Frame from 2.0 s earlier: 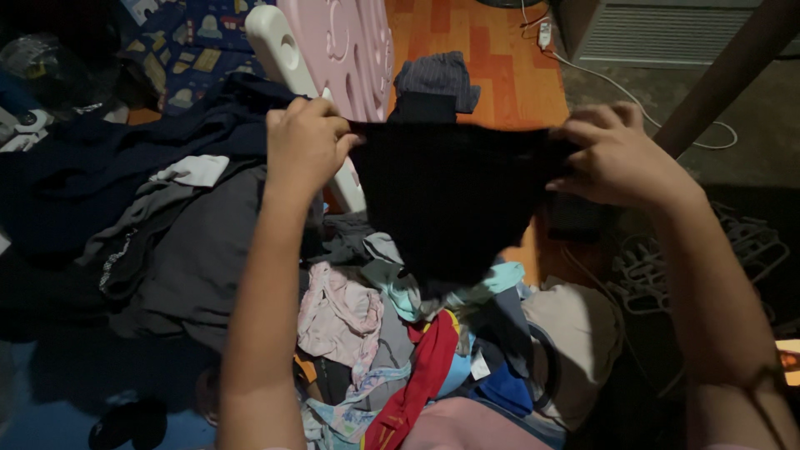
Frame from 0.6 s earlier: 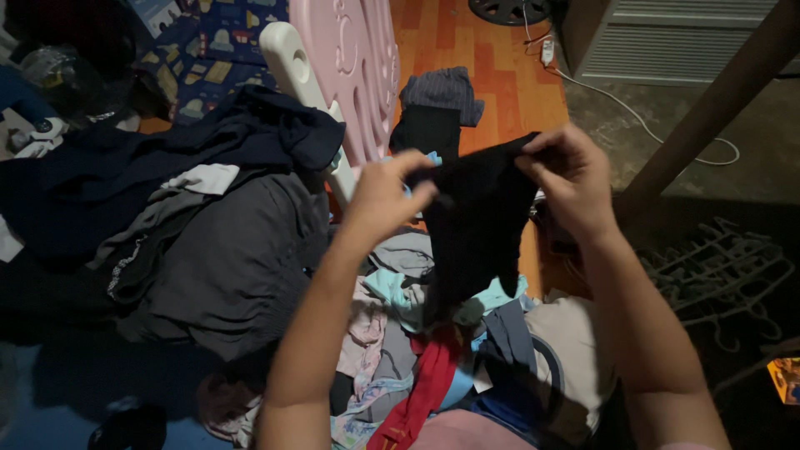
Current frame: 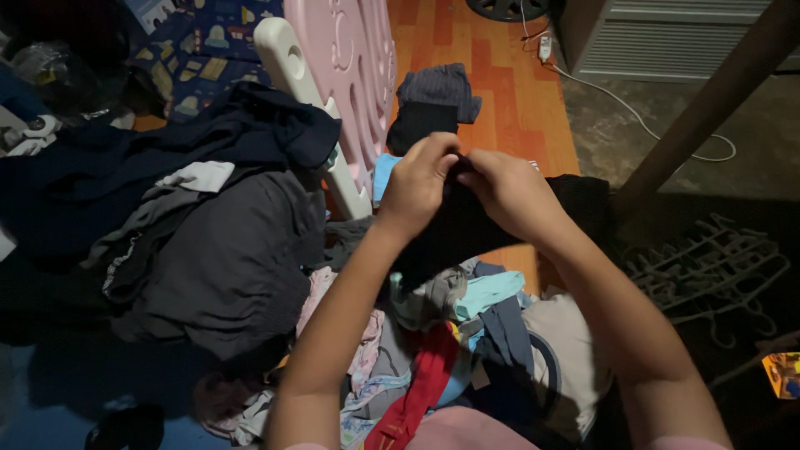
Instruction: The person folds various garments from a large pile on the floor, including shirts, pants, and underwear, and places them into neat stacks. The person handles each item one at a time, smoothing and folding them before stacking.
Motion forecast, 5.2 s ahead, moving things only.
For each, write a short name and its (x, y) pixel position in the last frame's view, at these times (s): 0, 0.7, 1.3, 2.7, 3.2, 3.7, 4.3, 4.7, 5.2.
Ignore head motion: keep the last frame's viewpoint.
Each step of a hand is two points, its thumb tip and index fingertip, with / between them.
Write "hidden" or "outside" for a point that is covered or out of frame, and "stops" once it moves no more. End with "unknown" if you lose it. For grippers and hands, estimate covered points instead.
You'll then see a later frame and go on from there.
black shorts: (452, 231) (524, 144) (430, 255) (573, 183) (578, 204) stops
light gray shorts: (420, 246) (420, 246) (420, 246) (420, 246) (420, 246) (410, 243) (466, 216) (416, 247) (453, 255)
left hand: (456, 165)/(455, 147) (425, 233)/(427, 230) (419, 237)/(450, 225) (422, 258)/(446, 256) (428, 267)/(446, 267) (453, 274)/(458, 273) (419, 226)/(421, 209) (388, 176)/(406, 176) (445, 254)/(448, 216)
right hand: (461, 179)/(464, 165) (544, 58)/(548, 63) (412, 226)/(406, 214) (599, 198)/(585, 191) (550, 229)/(563, 225) (449, 260)/(450, 261) (494, 169)/(498, 154) (445, 284)/(444, 227) (471, 226)/(462, 201)

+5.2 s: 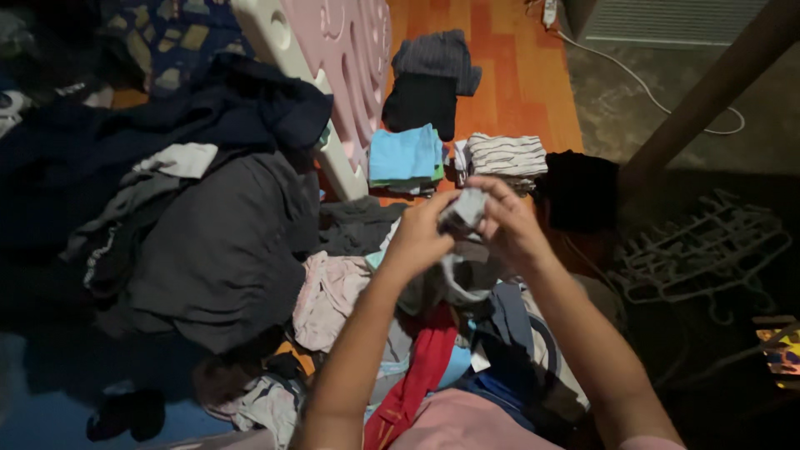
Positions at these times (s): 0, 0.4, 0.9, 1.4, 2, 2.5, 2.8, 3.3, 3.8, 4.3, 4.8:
light gray shorts: (462, 238) (489, 229) (479, 228) (495, 226) (477, 225) (480, 201) (464, 257) (547, 160) (454, 220) (458, 247) (511, 142)
left hand: (452, 236)/(456, 198) (468, 219)/(470, 187) (431, 190)/(437, 192) (427, 214)/(442, 206) (439, 160)/(420, 154) (467, 195)/(429, 159) (475, 220)/(480, 208) (450, 248)/(455, 244) (438, 233)/(461, 219) (427, 232)/(448, 230) (414, 232)/(433, 228)
right hand: (480, 208)/(471, 182) (516, 198)/(504, 177) (557, 176)/(552, 156) (555, 174)/(546, 155) (555, 156)/(539, 148) (494, 179)/(495, 154) (482, 216)/(491, 152) (574, 108)/(591, 102) (419, 240)/(430, 227) (480, 237)/(469, 224) (535, 139)/(530, 127)

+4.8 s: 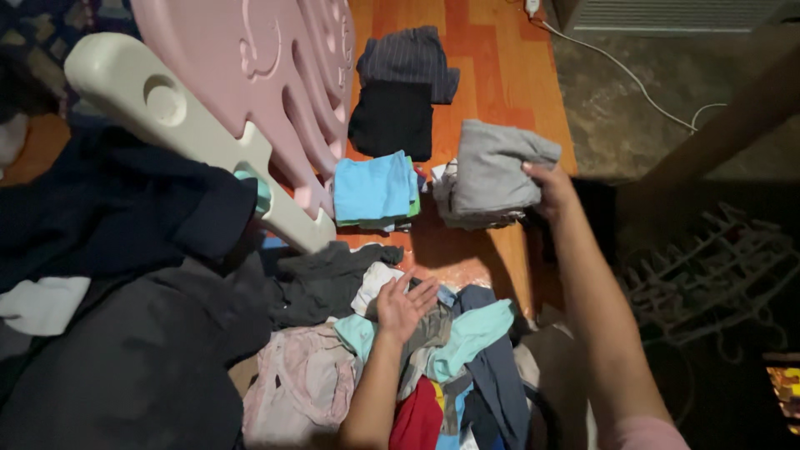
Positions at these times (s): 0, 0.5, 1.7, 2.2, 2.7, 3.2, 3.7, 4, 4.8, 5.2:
light gray shorts: (498, 169) (494, 176) (468, 332) stops
dark gray pants: (328, 274) (328, 274) (342, 245) (414, 361) (427, 376) (428, 386) (416, 358) (442, 264) (451, 419) (469, 435)
left hand: (392, 279)/(414, 268) (400, 279)/(420, 270) (438, 310)/(448, 298) (417, 321)/(410, 289) (448, 366)/(429, 299) (411, 341)/(428, 303) (356, 275)/(358, 281) (368, 264)/(369, 234) (358, 333)/(350, 303) (460, 330)/(448, 298)
right hand: (525, 170)/(519, 153) (467, 190)/(481, 163) (410, 266)/(422, 259) (441, 372)/(429, 361) (435, 387)/(432, 345) (493, 320)/(489, 301) (515, 305)/(470, 297) (519, 259)/(519, 215) (547, 340)/(576, 300) (499, 315)/(508, 298)

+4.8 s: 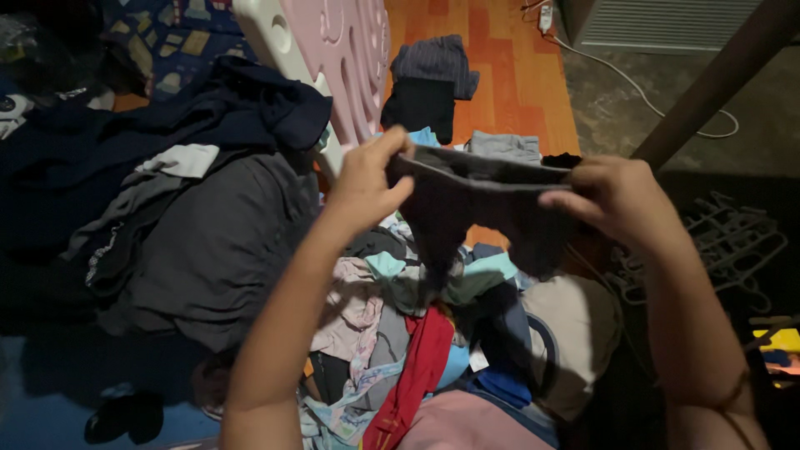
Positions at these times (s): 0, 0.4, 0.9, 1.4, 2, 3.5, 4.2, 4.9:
dark gray pants: (481, 206) (494, 208) (511, 201) (495, 213) (472, 256) (517, 234) (455, 231) (461, 219)
left hand: (414, 181)/(411, 156) (482, 197)/(476, 166) (406, 233)/(405, 219) (392, 211)/(390, 219) (470, 244)/(460, 234) (511, 346)/(493, 351) (408, 184)/(398, 183) (379, 229)/(392, 221)
right hand: (545, 209)/(566, 183) (512, 168)/(519, 154) (599, 127)/(601, 123) (586, 145)/(596, 145) (473, 235)/(474, 224) (515, 164)/(511, 139) (519, 265)/(492, 237) (537, 233)/(538, 211)

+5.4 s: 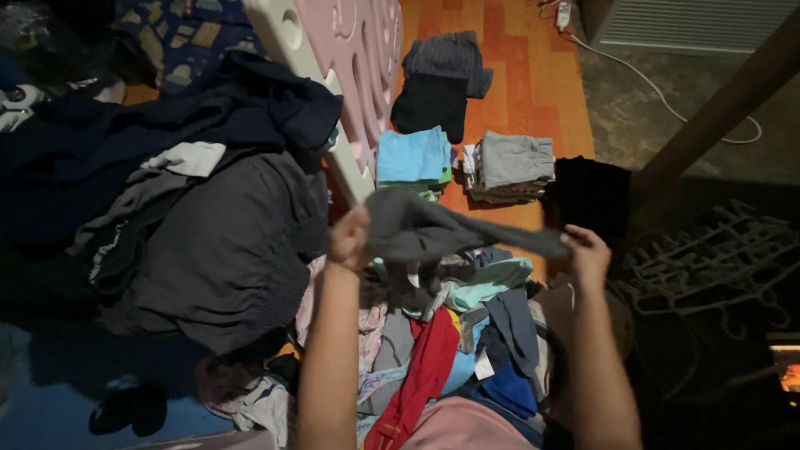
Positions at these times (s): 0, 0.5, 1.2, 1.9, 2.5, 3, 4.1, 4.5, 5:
dark gray pants: (438, 230) (482, 244) (445, 249) (415, 199) (439, 210) (461, 225) (430, 244) (466, 261) (457, 243)
left hand: (358, 206)/(372, 206) (525, 327)/(512, 310) (405, 187)/(406, 189) (459, 211)/(480, 187) (435, 187)/(433, 182) (395, 232)/(395, 211) (428, 170)/(419, 125) (445, 209)/(463, 175) (454, 206)/(449, 172)
right hand: (562, 236)/(571, 223) (444, 253)/(436, 246) (484, 248)/(488, 238) (464, 211)/(479, 181) (484, 194)/(475, 183) (513, 187)/(532, 162) (467, 274)/(454, 260) (482, 208)/(476, 190) (500, 215)/(499, 173)

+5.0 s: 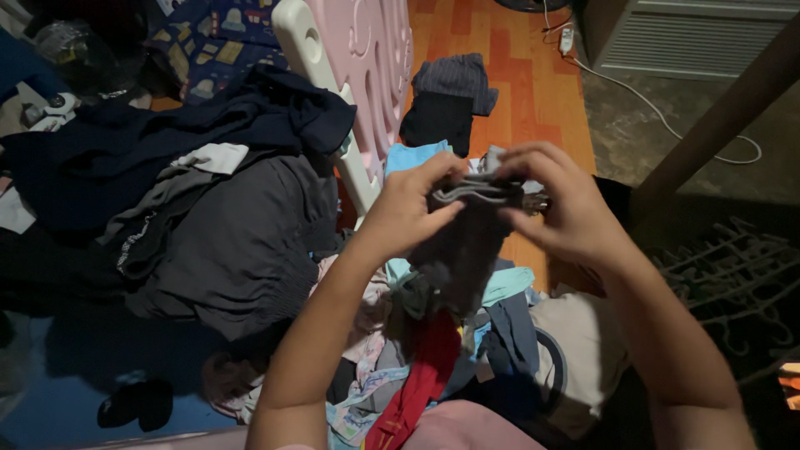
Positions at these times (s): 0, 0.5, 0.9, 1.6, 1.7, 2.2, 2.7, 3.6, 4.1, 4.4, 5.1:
dark gray pants: (465, 240) (464, 225) (514, 192) (474, 249) (464, 257) (461, 254) (472, 256) (469, 253) (468, 249) (463, 248) (462, 246)
left hand: (463, 205)/(458, 174) (460, 234)/(437, 176) (456, 272)/(472, 256) (397, 262)/(400, 245) (405, 265)/(402, 247) (416, 257)/(429, 243) (444, 270)/(440, 248) (430, 260)/(428, 243) (454, 270)/(440, 241) (432, 248)/(429, 240) (438, 256)/(430, 238)
right hand: (506, 215)/(505, 176) (475, 159)/(491, 155) (573, 47)/(567, 69) (556, 218)/(542, 218) (537, 233)/(527, 238) (453, 265)/(459, 255) (453, 269)/(451, 257) (456, 270)/(460, 245) (450, 272)/(466, 246) (453, 272)/(458, 246) (469, 249)/(469, 240)

